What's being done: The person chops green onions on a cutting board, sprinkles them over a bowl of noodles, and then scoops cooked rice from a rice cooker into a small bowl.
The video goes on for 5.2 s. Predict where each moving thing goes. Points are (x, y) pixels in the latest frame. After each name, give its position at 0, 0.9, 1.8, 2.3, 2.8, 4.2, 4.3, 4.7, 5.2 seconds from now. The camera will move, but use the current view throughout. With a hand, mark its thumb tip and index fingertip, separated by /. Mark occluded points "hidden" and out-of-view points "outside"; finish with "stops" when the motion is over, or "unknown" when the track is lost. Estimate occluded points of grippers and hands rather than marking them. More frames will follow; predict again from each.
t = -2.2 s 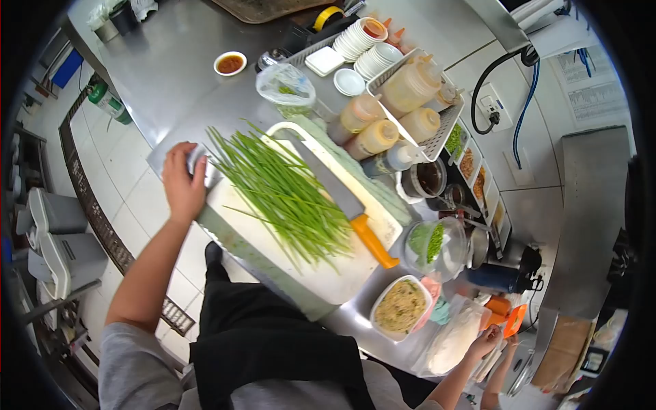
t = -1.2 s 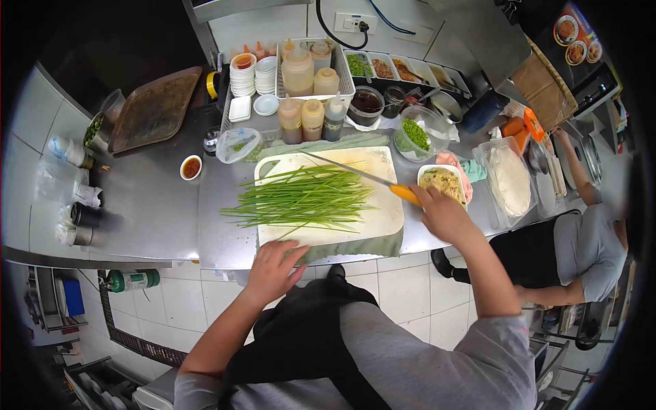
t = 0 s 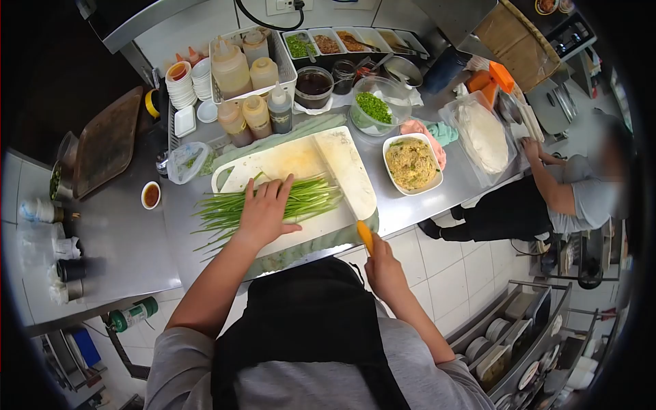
left hand: (299, 218)/(291, 176) (318, 204)/(311, 181) (250, 180)/(246, 178) (217, 154)/(215, 152) (285, 163)/(283, 161) (302, 207)/(296, 168) (302, 204)/(296, 168) (318, 207)/(310, 176) (306, 218)/(312, 178)
right hand: (370, 258)/(376, 231) (356, 248)/(367, 229) (353, 245)/(360, 226) (352, 245)/(361, 229) (351, 244)/(360, 229) (358, 243)/(366, 222) (359, 244)/(366, 224) (353, 249)/(360, 227) (356, 248)/(363, 228)

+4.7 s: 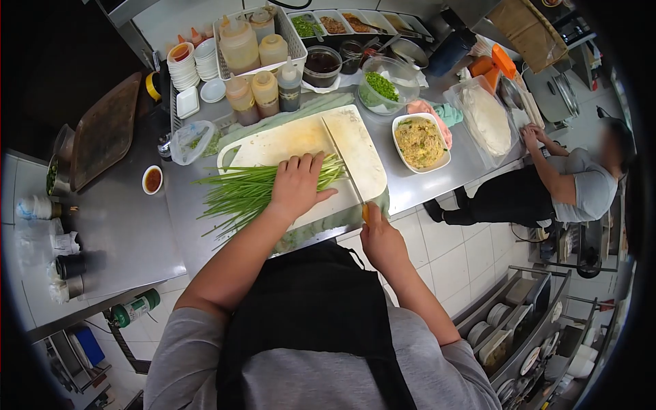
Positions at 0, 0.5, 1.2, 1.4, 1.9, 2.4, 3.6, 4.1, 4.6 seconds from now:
large knife with orange handle: (353, 182) (356, 184) (359, 186) (358, 185) (358, 187) (358, 182) (361, 196) (382, 182) (378, 201)
white cutting board: (303, 168) (303, 168) (303, 168) (303, 168) (303, 168) (303, 168) (303, 168) (298, 171) (305, 190)
left hand: (330, 184)/(321, 152) (318, 196)/(324, 154) (257, 218)/(259, 157) (265, 214)/(269, 155) (330, 184)/(326, 160) (331, 171)/(328, 169) (328, 173)/(327, 171) (321, 140)/(302, 115) (320, 159)/(302, 132)
right hand: (367, 226)/(373, 204) (369, 225)/(375, 205) (372, 227)/(377, 206) (372, 227)/(377, 206) (369, 226)/(376, 210) (367, 212)/(377, 204) (371, 231)/(382, 226) (386, 214)/(396, 208) (388, 235)/(396, 228)

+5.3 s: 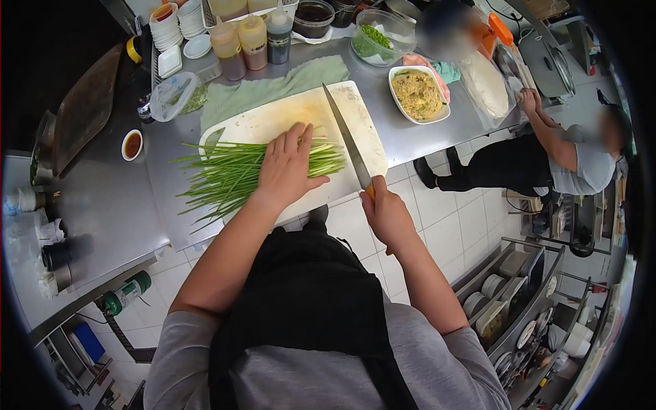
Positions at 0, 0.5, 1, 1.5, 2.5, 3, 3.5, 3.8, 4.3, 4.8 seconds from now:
large knife with orange handle: (357, 161) (349, 157) (359, 168) (351, 155) (351, 162) (344, 158) (356, 184) (351, 181) (344, 176) (362, 191)
left hand: (323, 178)/(311, 122) (335, 167)/(328, 144) (331, 159)/(329, 155) (330, 158)/(329, 154) (329, 158)/(328, 153) (330, 161)/(328, 153) (329, 159)/(327, 152) (329, 159)/(326, 152) (327, 158)/(324, 150) (325, 156)/(322, 150)
right hand: (363, 192)/(375, 188) (352, 187)/(364, 182) (366, 196)/(378, 190) (360, 184)/(372, 179) (358, 194)/(371, 188) (353, 194)/(365, 188) (364, 221)/(377, 214) unknown

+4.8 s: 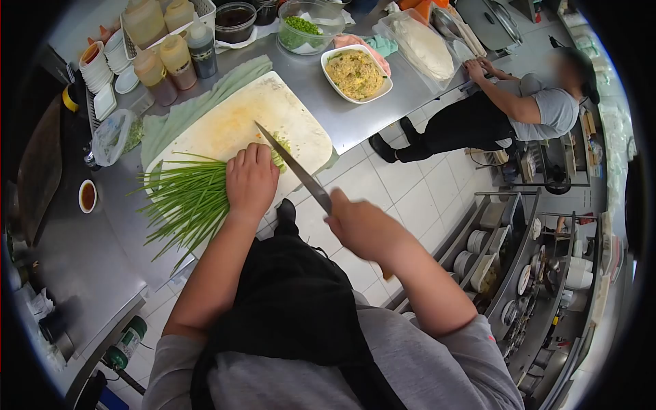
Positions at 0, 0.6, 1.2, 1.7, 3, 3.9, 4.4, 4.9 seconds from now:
large knife with orange handle: (314, 187) (295, 172) (282, 167) (284, 170) (268, 137) (265, 141) (274, 143) (272, 151)
left hand: (269, 159)/(265, 154) (269, 160)/(265, 152) (266, 161)/(262, 153) (266, 160)/(263, 153) (264, 180)/(257, 154) (264, 182)/(258, 159) (280, 179)/(259, 150) (266, 153)/(253, 151)
right hand: (326, 216)/(337, 205) (311, 203)/(323, 195) (301, 208)/(312, 196) (300, 204)/(311, 193) (282, 167)/(291, 156) (283, 174)/(293, 165) (298, 181)/(303, 158) (293, 190)/(305, 179)

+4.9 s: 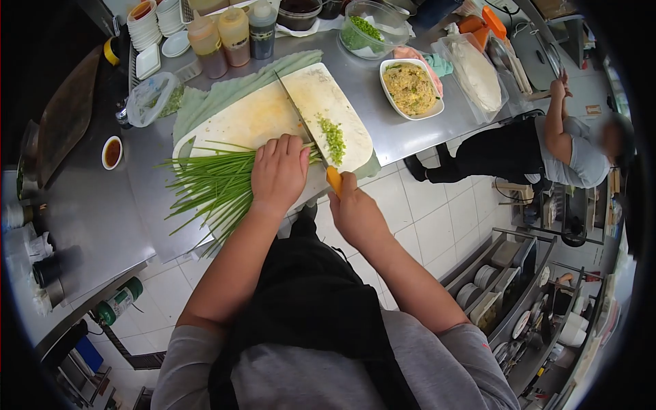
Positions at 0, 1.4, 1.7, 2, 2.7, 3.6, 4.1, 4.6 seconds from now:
large knife with orange handle: (318, 149) (311, 145) (311, 144) (310, 145) (305, 141) (314, 159) (299, 136) (308, 161)
left hand: (312, 150)/(298, 145) (301, 156)/(297, 150) (298, 156)/(295, 147) stops
right hand: (331, 193)/(345, 185) (326, 193)/(342, 186) (327, 193)/(343, 187) (330, 196)/(344, 189) (320, 190)/(336, 184) (331, 200)/(345, 193) (315, 181)/(332, 174) (323, 210)/(340, 202)

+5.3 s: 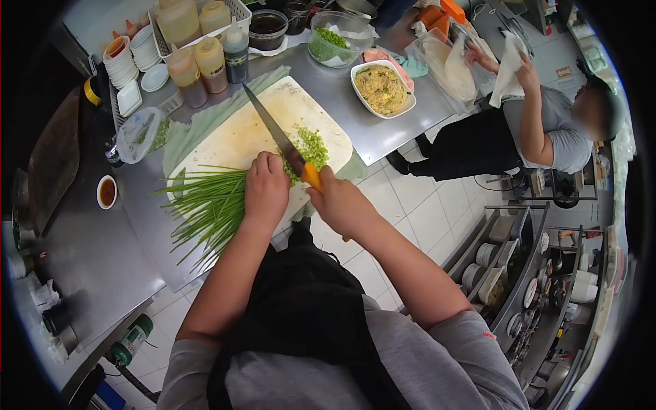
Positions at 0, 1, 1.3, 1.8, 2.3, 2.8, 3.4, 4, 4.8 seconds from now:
large knife with orange handle: (292, 155) (292, 161) (282, 167) (282, 170) (296, 185) (275, 167) (276, 172) (276, 178) (276, 179)
bunch of green onions: (226, 200) (221, 208) (220, 210) (215, 215) stops
left hand: (281, 170)/(278, 160) (285, 183)/(267, 158) (270, 176)/(264, 161) (265, 177)/(260, 178) (264, 176)/(260, 175) (263, 177)/(258, 176) (264, 177)/(259, 177) (263, 179)/(258, 179) (264, 183)/(256, 177)
right hand: (311, 189)/(325, 183) (320, 198)/(332, 188) (306, 212)/(317, 201) (309, 212)/(323, 200) (324, 224)/(337, 211) (300, 204)/(313, 194) (301, 214)/(315, 203) stops

